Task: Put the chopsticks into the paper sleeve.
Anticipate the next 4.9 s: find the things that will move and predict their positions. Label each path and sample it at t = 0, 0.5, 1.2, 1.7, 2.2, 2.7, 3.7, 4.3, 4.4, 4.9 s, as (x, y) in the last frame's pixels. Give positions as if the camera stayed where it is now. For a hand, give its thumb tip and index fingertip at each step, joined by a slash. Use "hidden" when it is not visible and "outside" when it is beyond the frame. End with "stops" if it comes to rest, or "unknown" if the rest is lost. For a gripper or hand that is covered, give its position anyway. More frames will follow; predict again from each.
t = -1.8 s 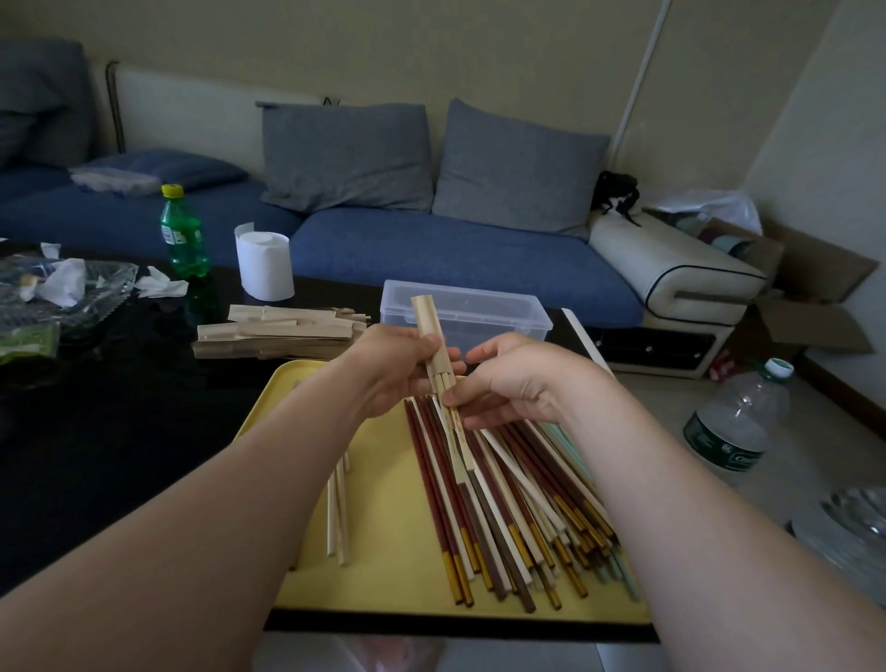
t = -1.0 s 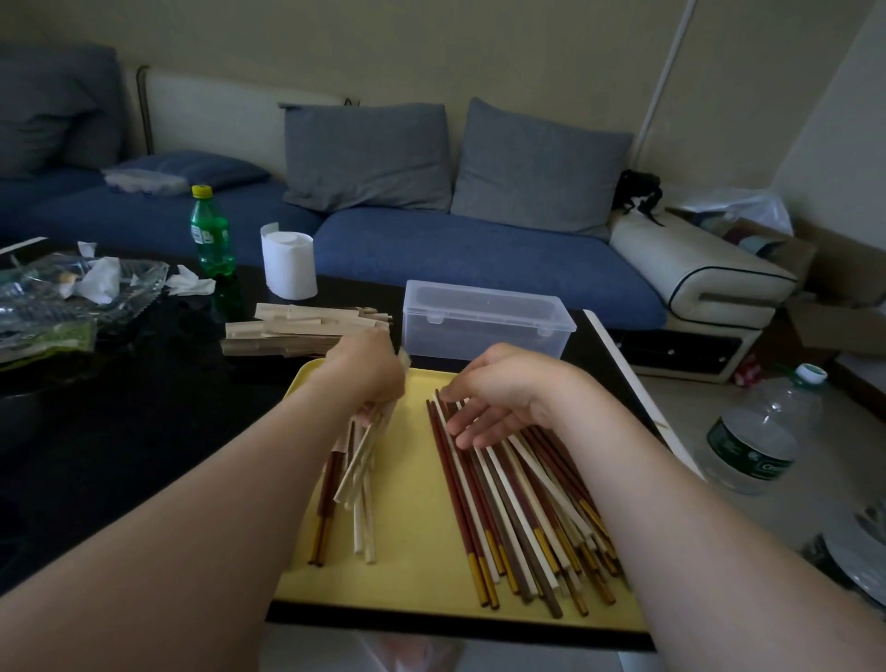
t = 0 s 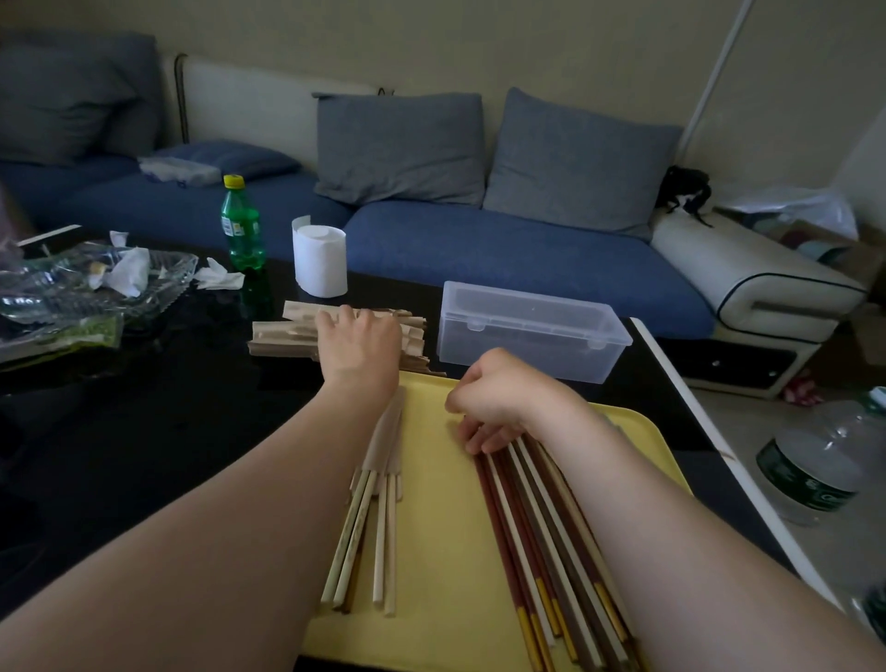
brown paper sleeve: (371, 324) (433, 323) (452, 368) (448, 350) (474, 338) (475, 342) (441, 356) (431, 351) (432, 351) (438, 355)
red chopstick with gold end: (503, 547) (503, 547) (508, 547) (522, 487) (505, 488) (484, 420) (452, 415) (454, 399) (454, 399) (469, 418)
red chopstick with gold end: (511, 547) (511, 547) (511, 547) (511, 547) (511, 547) (511, 547) (526, 532) (536, 534) (534, 532) (497, 454)
left hand: (373, 353)/(377, 338) (420, 329)/(421, 329) (467, 361)/(460, 360) (462, 352)/(475, 354) (490, 344)/(497, 344) (493, 346)/(505, 351) (460, 373)/(433, 294) (455, 357)/(414, 298) (455, 356)/(418, 302) (452, 348)/(421, 310)
right hand: (456, 403)/(457, 399) (489, 455)/(501, 451) (485, 499)/(501, 479) (505, 456)/(512, 466) (491, 431)/(500, 436) (473, 444)/(495, 407) (482, 444)/(499, 451) (492, 478)/(512, 480) (492, 485)/(512, 482) (487, 437)/(489, 429)

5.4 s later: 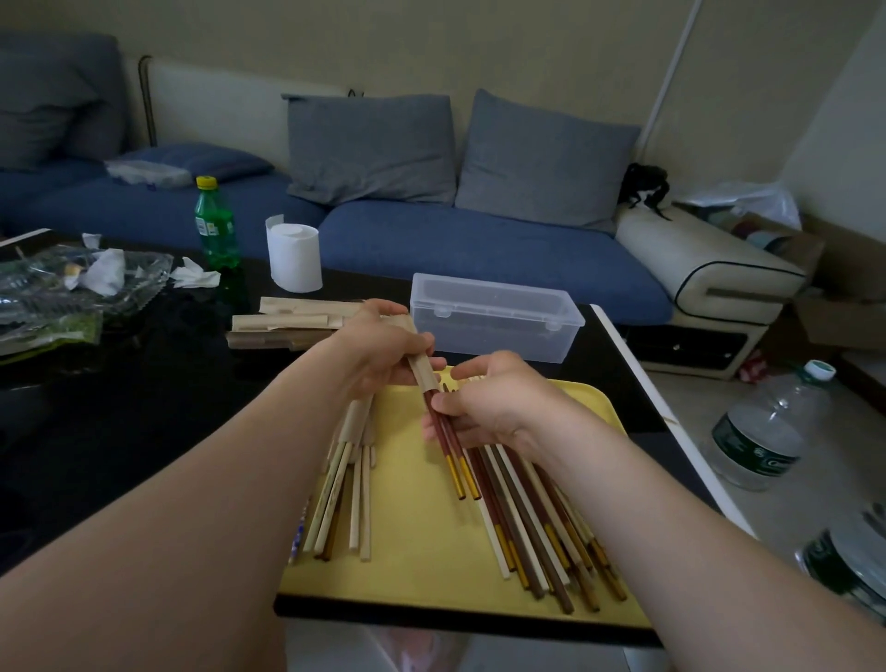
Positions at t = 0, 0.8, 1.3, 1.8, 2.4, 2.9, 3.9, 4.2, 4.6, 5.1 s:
brown paper sleeve: (415, 355) (387, 400) (370, 408) (380, 419) stops
red chopstick with gold end: (436, 418) (390, 456) (359, 466) (373, 468) stops
red chopstick with gold end: (446, 418) (398, 456) (369, 466) (382, 468) stops
brown paper sleeve: hidden hidden hidden (350, 311) (424, 340) (413, 358) (419, 337) (438, 354) (446, 371) (439, 349)
pale bamboo chopstick: (487, 518) (487, 518) (487, 518) (487, 518) (473, 487) (460, 480) (460, 422) (456, 413) (438, 431) (456, 403)
pale bamboo chopstick: hidden hidden hidden hidden hidden hidden hidden hidden (532, 451) (506, 409)
left hand: (430, 344)/(408, 312) (399, 340)/(399, 334) (341, 343)/(344, 315) (356, 328)/(358, 312) (438, 318)/(442, 358) (438, 324)/(434, 340) (426, 328)/(436, 328) (448, 343)/(454, 347) (459, 361)/(461, 378) (453, 344)/(452, 350)
right hand: (437, 402)/(455, 371) (394, 436)/(397, 441) (367, 442)/(389, 433) (429, 382)/(435, 382) (454, 455)/(471, 435) (446, 437)/(453, 449) (449, 403)/(454, 403) (456, 409)/(458, 407) (539, 436)/(540, 418) (499, 413)/(513, 422)

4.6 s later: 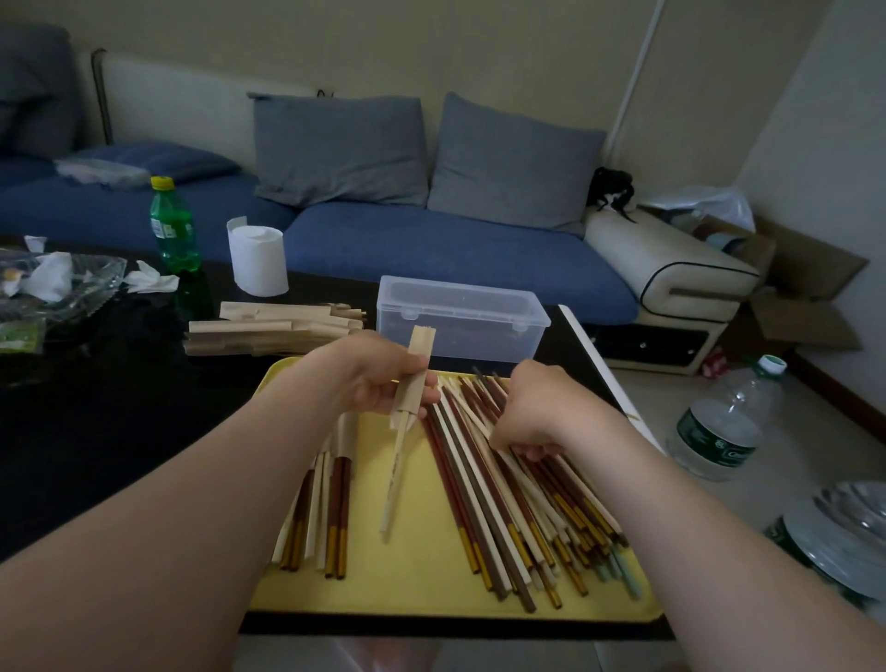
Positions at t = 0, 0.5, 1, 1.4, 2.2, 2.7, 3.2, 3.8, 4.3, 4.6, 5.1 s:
brown paper sleeve: (413, 374) (406, 352) (378, 316) (371, 311) (392, 318) (400, 329) (384, 331) (380, 359) (377, 375) (342, 413) (329, 406)
pale bamboo chopstick: (403, 435) (420, 406) (399, 363) (394, 359) (406, 370) (409, 384) (393, 384) (391, 411) (382, 431) (343, 458) (326, 468)
pale bamboo chopstick: (498, 452) (472, 411) (469, 466) (458, 456) (425, 399) (416, 382) (401, 383) (399, 409) (391, 431) (352, 458) (334, 468)
left hand: (425, 363)/(429, 380) (419, 347)/(419, 353) (385, 302)/(386, 310) (374, 296)/(375, 302) (402, 310)/(405, 317) (411, 324)/(410, 331) (394, 322)/(389, 327) (381, 319)/(380, 295) (376, 328)/(378, 324) (344, 350)/(343, 355) (318, 350)/(326, 332)
right hand: (505, 436)/(506, 419) (464, 414)/(479, 424) (459, 453)/(463, 460) (453, 443)/(458, 452) (434, 422)/(434, 392) (422, 402)/(441, 365) (400, 444)/(406, 395) (396, 454)/(397, 426) (379, 439)/(381, 435) (338, 455)/(351, 427) (337, 401)/(358, 441)

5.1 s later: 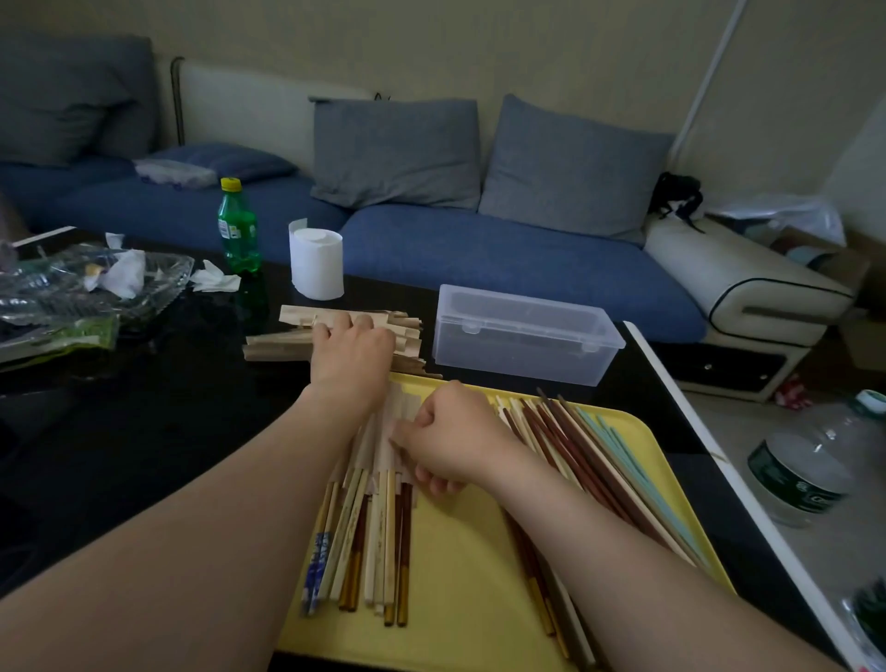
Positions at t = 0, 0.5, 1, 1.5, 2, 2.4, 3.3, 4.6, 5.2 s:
brown paper sleeve: hidden hidden hidden (365, 321) (461, 333) (468, 367) (445, 360) (476, 327) (455, 344)
red chopstick with gold end: (516, 533) (516, 533) (516, 533) (516, 533) (507, 514) (496, 521) (539, 403) (527, 402) (489, 412)
left hand: (375, 361)/(384, 342) (380, 368)/(386, 340) (364, 365)/(361, 335) (376, 339)/(376, 327) (480, 358)/(477, 340) (458, 384)/(461, 376) (432, 372)/(461, 355) (488, 318)/(472, 310) (474, 351)/(431, 291)
right hand: (397, 419)/(416, 465) (424, 392)/(434, 428) (422, 394)/(433, 431) (444, 387)/(450, 425) (503, 468)/(508, 463) (481, 468)/(491, 477) (526, 398)/(545, 408) (554, 391)/(535, 398) (526, 430)/(526, 435)

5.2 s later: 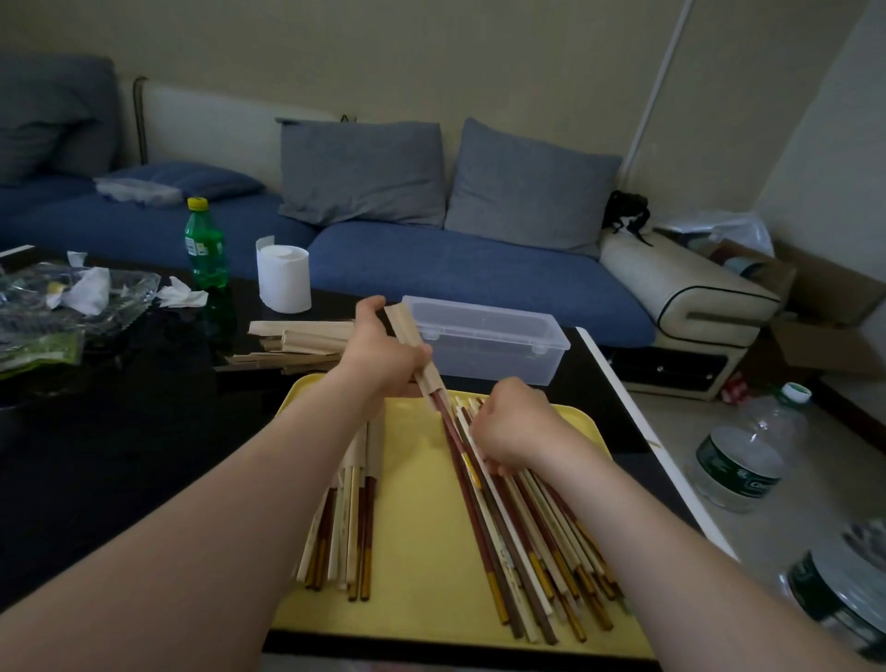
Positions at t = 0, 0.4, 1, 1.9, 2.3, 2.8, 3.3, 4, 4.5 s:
brown paper sleeve: (414, 349) (407, 360) (399, 345) (411, 355) (421, 383) (384, 445) stops
red chopstick with gold end: (444, 409) (414, 416) (404, 399) (420, 411) (414, 440) (380, 505) stops
red chopstick with gold end: (471, 513) (471, 513) (443, 470) (431, 430) (421, 440) (388, 504) stops
left hand: (431, 354)/(391, 301) (421, 360)/(407, 355) (407, 341)/(398, 340) (428, 356)/(419, 357) (429, 371)/(414, 383) (352, 381)/(351, 338) (346, 371)/(349, 345) (351, 375)/(351, 340) (354, 361)/(348, 343)
right hand: (479, 424)/(480, 429) (451, 492)/(471, 475) (434, 440)/(437, 452) (434, 445)/(440, 413) (421, 440)/(420, 441) (399, 454)/(411, 488) (397, 408)/(417, 422) (436, 400)/(450, 415) (448, 408)/(455, 420)

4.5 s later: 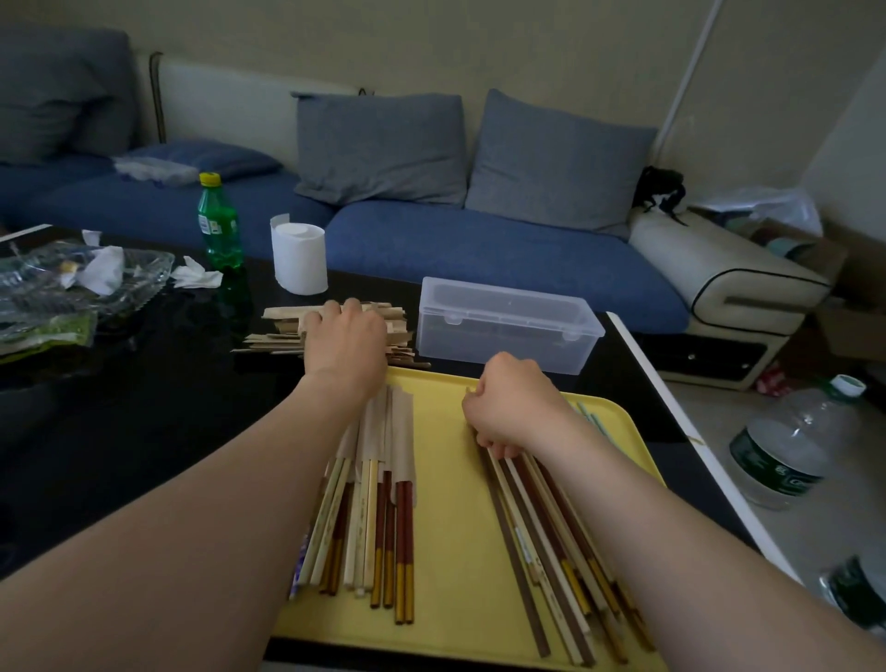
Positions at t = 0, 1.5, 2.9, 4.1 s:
brown paper sleeve: (354, 326) (421, 361) (454, 343) (454, 388)
dark brown chopstick: (507, 527) (551, 406) (505, 412) (452, 454)
left hand: (371, 346)/(365, 326) (413, 375)/(427, 362) (478, 342)/(454, 334) (466, 384)/(455, 383)
right hand: (472, 398)/(479, 411) (541, 380)/(555, 397) (533, 414)/(512, 430) (510, 490)/(524, 457)

